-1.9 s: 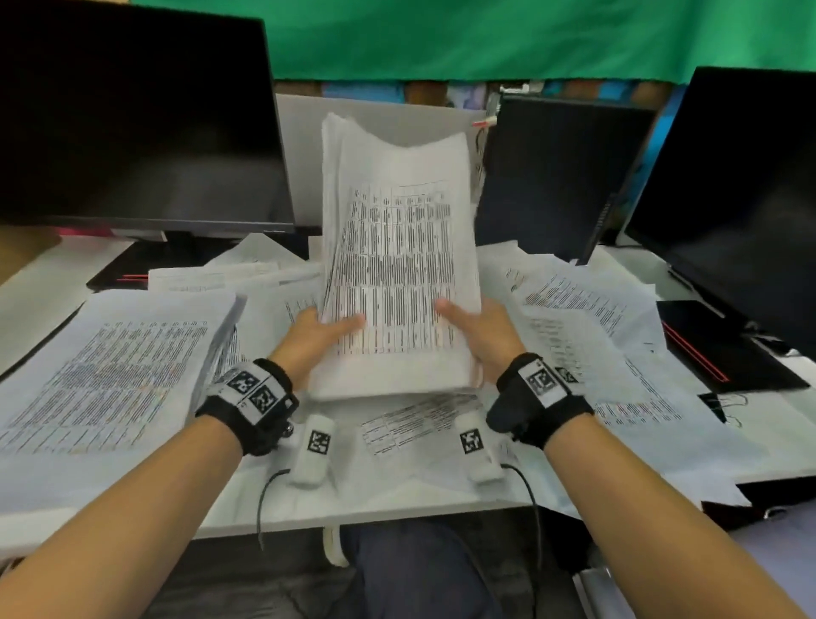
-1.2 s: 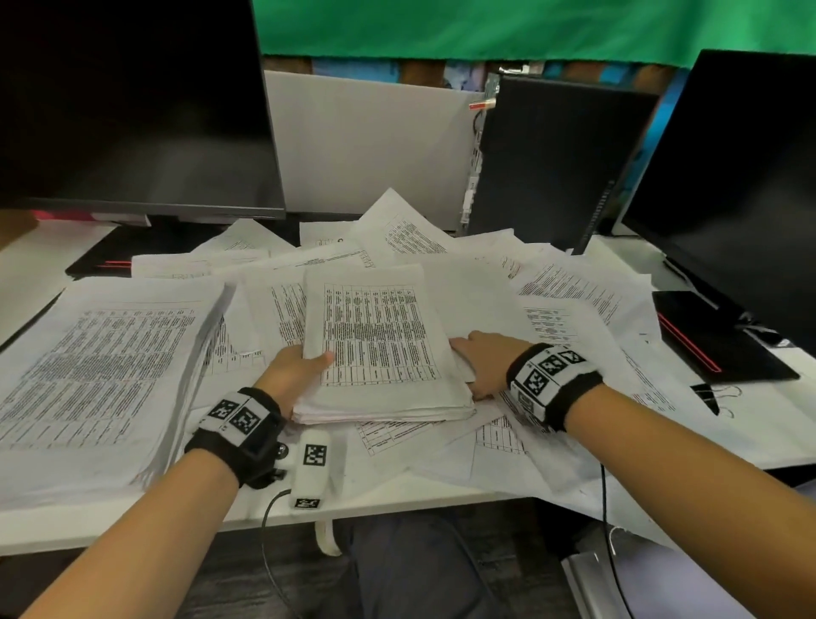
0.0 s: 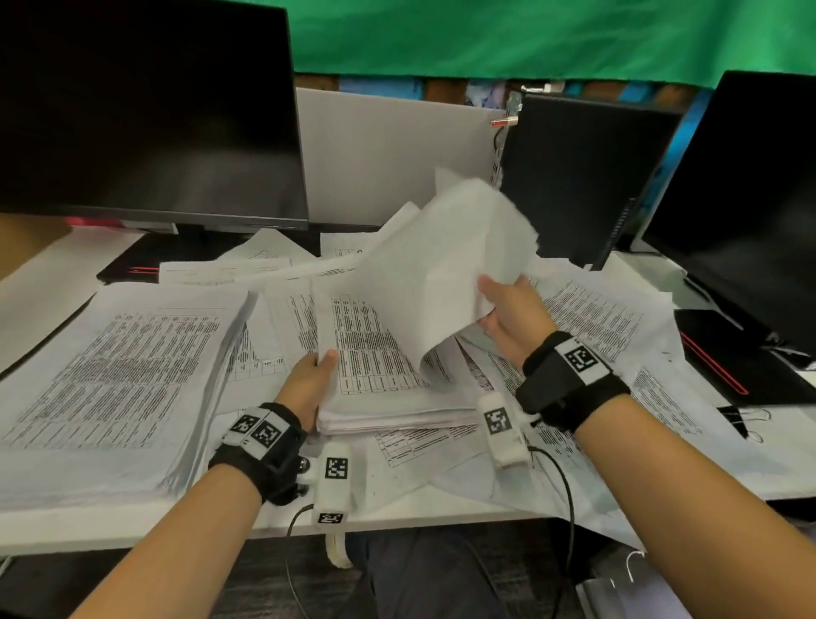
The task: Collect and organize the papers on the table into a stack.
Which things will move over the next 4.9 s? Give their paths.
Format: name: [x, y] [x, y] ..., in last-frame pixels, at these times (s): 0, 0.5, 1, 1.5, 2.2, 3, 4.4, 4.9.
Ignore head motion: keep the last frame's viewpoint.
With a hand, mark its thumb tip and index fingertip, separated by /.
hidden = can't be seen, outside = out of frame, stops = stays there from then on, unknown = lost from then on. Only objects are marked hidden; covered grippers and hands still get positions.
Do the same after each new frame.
thick stack of printed papers: [376, 351] [412, 368] [412, 368] [412, 368] [412, 368] [403, 351] [452, 268] [402, 326]
printed sheet marked IT: [446, 265] [487, 196] [477, 258] [540, 290] [563, 244] [390, 334] hidden hidden
printed table sheet: hidden hidden [379, 329] [384, 244] [402, 339] hidden hidden hidden
left hand: [334, 344]/[318, 353] [384, 317]/[390, 257] [350, 364]/[352, 363] [322, 333]/[334, 308] [334, 372]/[326, 334] [342, 350]/[311, 349] [360, 296]/[366, 287] [348, 337]/[305, 323]
right hand: [478, 283]/[478, 260] [524, 209]/[509, 199] [567, 258]/[562, 255] [635, 273]/[574, 294] [604, 287]/[598, 284] [451, 333]/[459, 335] [462, 288]/[484, 268] [432, 363]/[453, 345]

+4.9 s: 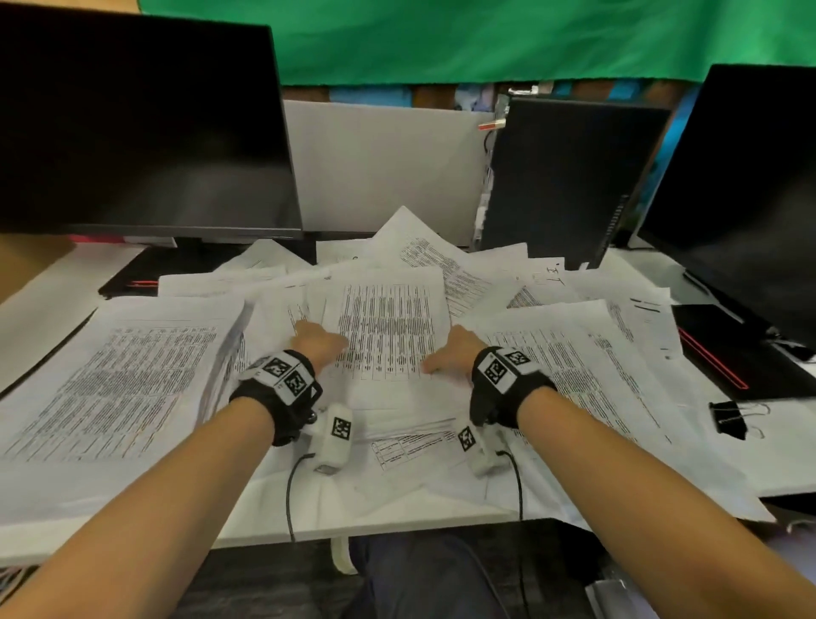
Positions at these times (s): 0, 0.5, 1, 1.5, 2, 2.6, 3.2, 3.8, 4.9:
thick stack of printed papers: [385, 332] [412, 184] [409, 206] [401, 236] [393, 328] [398, 239] [391, 260] [401, 223] [72, 354]
left hand: [343, 344]/[301, 331] [320, 205]/[314, 188] [375, 157]/[379, 121] [374, 311]/[372, 283] [339, 338]/[338, 357] [353, 294]/[340, 253] [374, 268]/[378, 249] [367, 208]/[357, 196] [44, 276]/[60, 272]
right hand: [426, 367]/[447, 348] [445, 259]/[449, 224] [454, 170]/[454, 151] [422, 296]/[433, 282] [439, 363]/[434, 363] [438, 325]/[444, 279] [455, 197]/[427, 100] [434, 226]/[454, 215] [138, 381]/[179, 378]

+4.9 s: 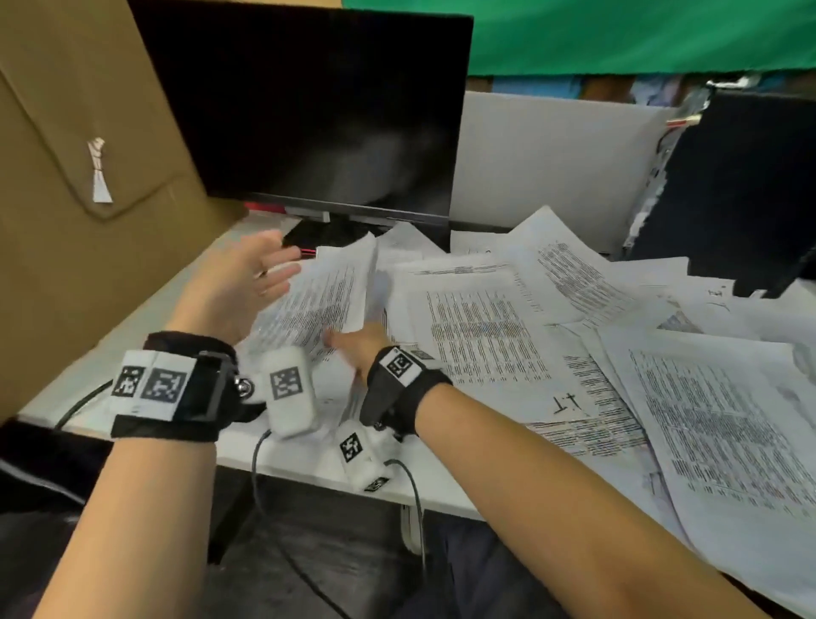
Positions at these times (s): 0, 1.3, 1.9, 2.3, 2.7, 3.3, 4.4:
thick stack of printed papers: [312, 304] [272, 328] stops
bundle of printed sheets: [478, 334] [391, 292] [395, 349] [405, 325] [393, 325] [343, 284] [386, 378]
printed table sheet: hidden [505, 273] [437, 263] [408, 316] hidden hidden hidden
printed table sheet: hidden hidden hidden hidden hidden [406, 320] [418, 284]
left hand: [280, 235]/[289, 233] [353, 345]/[355, 342] [342, 345]/[352, 341] [341, 344]/[355, 350] [363, 326]/[350, 334] [341, 336]/[346, 338] [336, 325]/[350, 337]
right hand: [312, 335]/[333, 338] [488, 297]/[478, 295] [484, 303]/[477, 282] [481, 335]/[452, 324] [459, 338]/[437, 329] [413, 325]/[415, 328] [487, 311]/[479, 318]

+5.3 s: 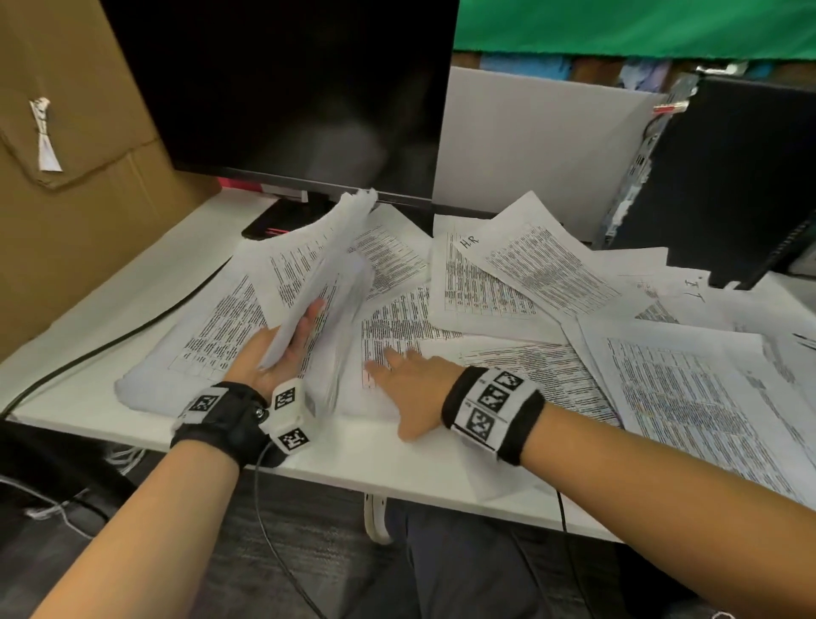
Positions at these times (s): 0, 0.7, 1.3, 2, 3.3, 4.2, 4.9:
bundle of printed sheets: [306, 268] [355, 290] [343, 327] [307, 258] [471, 329] [471, 332] [462, 323]
printed table sheet: [395, 334] [532, 166] [348, 292] hidden hidden hidden hidden
printed sheet marked HR: [542, 265] [542, 265] [542, 265] [542, 265] [542, 265] [525, 264] [458, 303]
left hand: [287, 312]/[318, 300] [326, 333]/[322, 310] [286, 302]/[306, 312] [274, 318]/[288, 317] [440, 338]/[427, 330] [431, 344]/[417, 322] [410, 294]/[418, 316]
right hand: [408, 432]/[369, 360] [588, 128]/[580, 147] [389, 359]/[354, 335] [383, 270]/[378, 270] [523, 311]/[520, 290] [529, 336]/[539, 313] [407, 336]/[429, 340]

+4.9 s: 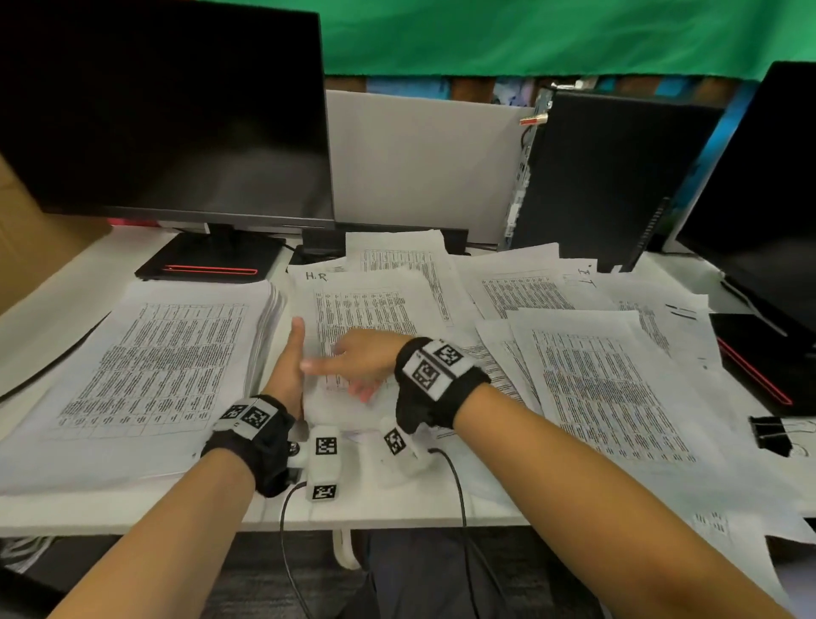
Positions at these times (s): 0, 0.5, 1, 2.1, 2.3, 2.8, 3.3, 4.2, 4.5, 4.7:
bundle of printed sheets: [370, 338] [415, 312] [430, 362] [502, 194] [489, 240] [475, 251] [458, 323] [454, 330] [460, 382] [460, 348]
printed sheet marked HR: [363, 319] [407, 296] [421, 348] hidden hidden hidden hidden hidden hidden hidden
printed table sheet: [606, 389] [606, 347] [501, 364] hidden hidden hidden hidden hidden hidden hidden
printed table sheet: [402, 262] [402, 262] [402, 262] [402, 262] [402, 262] [402, 262] [402, 262] [476, 143] [472, 288] [459, 323]
left hand: [310, 317]/[328, 338] [366, 328]/[366, 313] [404, 371]/[416, 369] [426, 196]/[403, 171] [470, 205]/[459, 177] [433, 312]/[421, 285] [420, 309]/[413, 324] [411, 165]/[407, 161] [404, 290]/[402, 282] [400, 329]/[395, 322]
right hand: [306, 361]/[338, 360] [547, 389]/[557, 380] [450, 296]/[455, 309] [553, 220]/[548, 197] [522, 200]/[522, 178] [493, 294]/[496, 282] [469, 346]/[475, 332] [498, 316]/[499, 345] [540, 308]/[512, 338] [535, 311]/[513, 336]

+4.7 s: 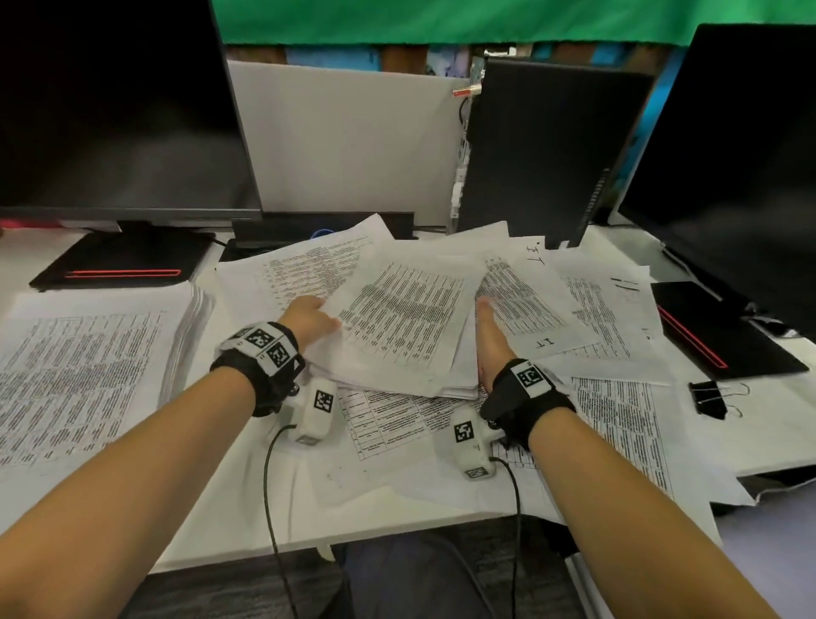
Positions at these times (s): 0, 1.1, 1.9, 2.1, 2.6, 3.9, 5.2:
bundle of printed sheets: [408, 338] [405, 319] [411, 324] [419, 340] [407, 322] [403, 320] [403, 284]
printed table sheet: [306, 272] [310, 265] [455, 237] [390, 293] [405, 317] hidden hidden
printed table sheet: hidden hidden hidden [304, 288] [304, 288] [317, 278] hidden
left hand: [339, 324]/[335, 317] [280, 301]/[283, 297] [343, 255]/[346, 236] [369, 331]/[369, 322] [436, 394]/[455, 421] [311, 320]/[300, 322] [347, 297]/[335, 300]
right hand: [479, 295]/[463, 320] [429, 348]/[438, 331] [468, 292]/[466, 320] [476, 289]/[464, 312] [448, 295]/[459, 322] [434, 330]/[445, 332] [442, 326]/[444, 310]

